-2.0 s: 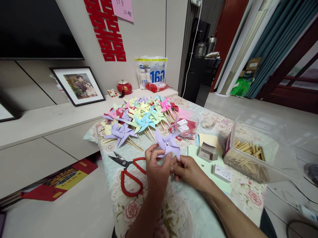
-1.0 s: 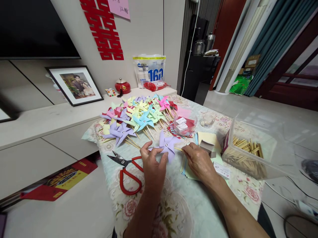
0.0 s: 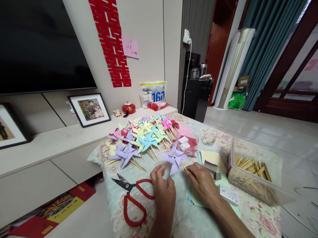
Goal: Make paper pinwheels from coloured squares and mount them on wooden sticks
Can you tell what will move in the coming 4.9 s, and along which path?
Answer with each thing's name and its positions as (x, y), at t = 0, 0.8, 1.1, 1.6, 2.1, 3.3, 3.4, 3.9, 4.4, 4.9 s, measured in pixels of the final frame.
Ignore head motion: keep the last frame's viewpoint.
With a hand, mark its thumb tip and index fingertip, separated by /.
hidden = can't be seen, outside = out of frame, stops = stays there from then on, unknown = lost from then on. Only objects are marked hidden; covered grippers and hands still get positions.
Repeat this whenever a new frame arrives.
purple paper pinwheel on a stick: (174, 157) (177, 115) (177, 118) (177, 126) (175, 124) stops
left hand: (166, 177)/(165, 167) (171, 181)/(173, 170) (172, 181)/(174, 169) unknown
right hand: (188, 170)/(185, 174) (179, 127)/(178, 129) (176, 128)/(177, 126) (177, 132)/(179, 131) (178, 128)/(179, 127) (224, 160)/(220, 162) (217, 148)/(213, 149) (207, 153)/(206, 150) (212, 154)/(207, 150) (212, 152)/(209, 149)

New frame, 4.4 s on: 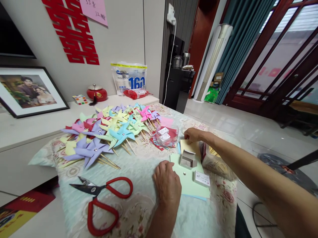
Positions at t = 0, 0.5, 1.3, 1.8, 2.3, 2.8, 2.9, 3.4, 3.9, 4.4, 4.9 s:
yellow paper square: (189, 146) (190, 146) (191, 135) (160, 193) outside outside outside outside outside outside outside
left hand: (170, 174)/(174, 165) (170, 173)/(174, 166) (166, 171)/(169, 163) (134, 202)/(140, 185) outside/(125, 215) outside outside outside outside outside outside
right hand: (190, 144)/(185, 140) (190, 142)/(187, 140) (195, 129)/(192, 130) (176, 191)/(172, 197) (174, 223)/(165, 231) (176, 236)/(167, 237) (178, 233)/(167, 233) outside outside/(159, 231) (171, 236)/(159, 221) (168, 237)/(157, 217)

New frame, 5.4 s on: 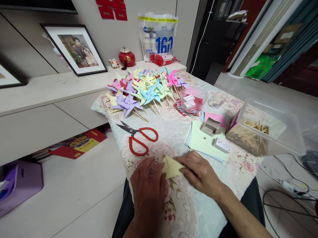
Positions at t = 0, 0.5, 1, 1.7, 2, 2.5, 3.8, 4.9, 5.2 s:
yellow paper square: (171, 168) (170, 167) (170, 166) (169, 165) (170, 166) (169, 166) (167, 158) (179, 163) (178, 164)
left hand: (160, 173)/(163, 164) (172, 192)/(174, 177) (171, 194)/(174, 179) (176, 198)/(177, 176) (174, 200)/(174, 180) (176, 198)/(174, 179) (151, 187)/(146, 170) (178, 164)/(174, 168) (176, 163)/(172, 168)
right hand: (183, 169)/(175, 159) (184, 170)/(175, 167) (182, 173)/(175, 169) (183, 171)/(175, 169) (183, 172)/(176, 171) (181, 183)/(173, 176) (172, 160)/(169, 150) (178, 157)/(179, 157) (177, 160)/(176, 157)

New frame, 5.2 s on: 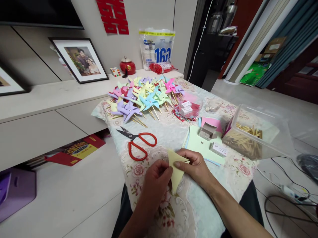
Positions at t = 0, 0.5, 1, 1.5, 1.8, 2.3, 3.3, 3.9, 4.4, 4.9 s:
yellow paper square: (176, 168) (174, 165) (174, 161) (174, 159) (172, 154) (173, 162) (175, 161) (175, 164) (176, 164) (173, 162)
left hand: (174, 167)/(170, 172) (173, 166)/(169, 172) (174, 161)/(171, 165) (173, 164)/(171, 166) (172, 165)/(172, 163) (171, 165)/(173, 163) (171, 168)/(170, 168) (169, 167)/(168, 170) (170, 167)/(167, 166) (168, 165)/(170, 167)
right hand: (174, 164)/(174, 161) (175, 162)/(172, 147) (173, 160)/(171, 157) (173, 163)/(171, 158) (173, 163)/(171, 158) (173, 163)/(172, 163) (179, 157)/(179, 157) (177, 158)/(178, 159) (178, 159)/(179, 161) (174, 162)/(174, 163)

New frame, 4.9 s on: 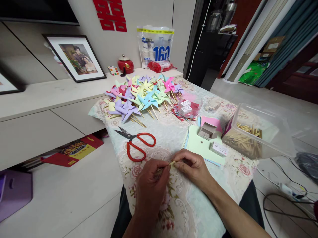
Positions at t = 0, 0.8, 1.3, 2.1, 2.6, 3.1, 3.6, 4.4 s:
yellow paper square: (172, 163) (168, 166) (169, 164) (168, 165) (169, 165) (171, 164) (170, 167) (166, 175)
left hand: (168, 166)/(169, 168) (166, 182)/(172, 178) (161, 186)/(170, 174) (166, 190)/(172, 176) (161, 185)/(169, 173) (168, 169)/(166, 163) (166, 170)/(166, 173) (163, 171)/(162, 173)
right hand: (173, 163)/(173, 164) (187, 167)/(177, 168) (179, 178)/(170, 172) (182, 175)/(173, 168) (184, 172)/(176, 164) (186, 172)/(178, 162) (187, 174)/(182, 161) (182, 167)/(170, 164)

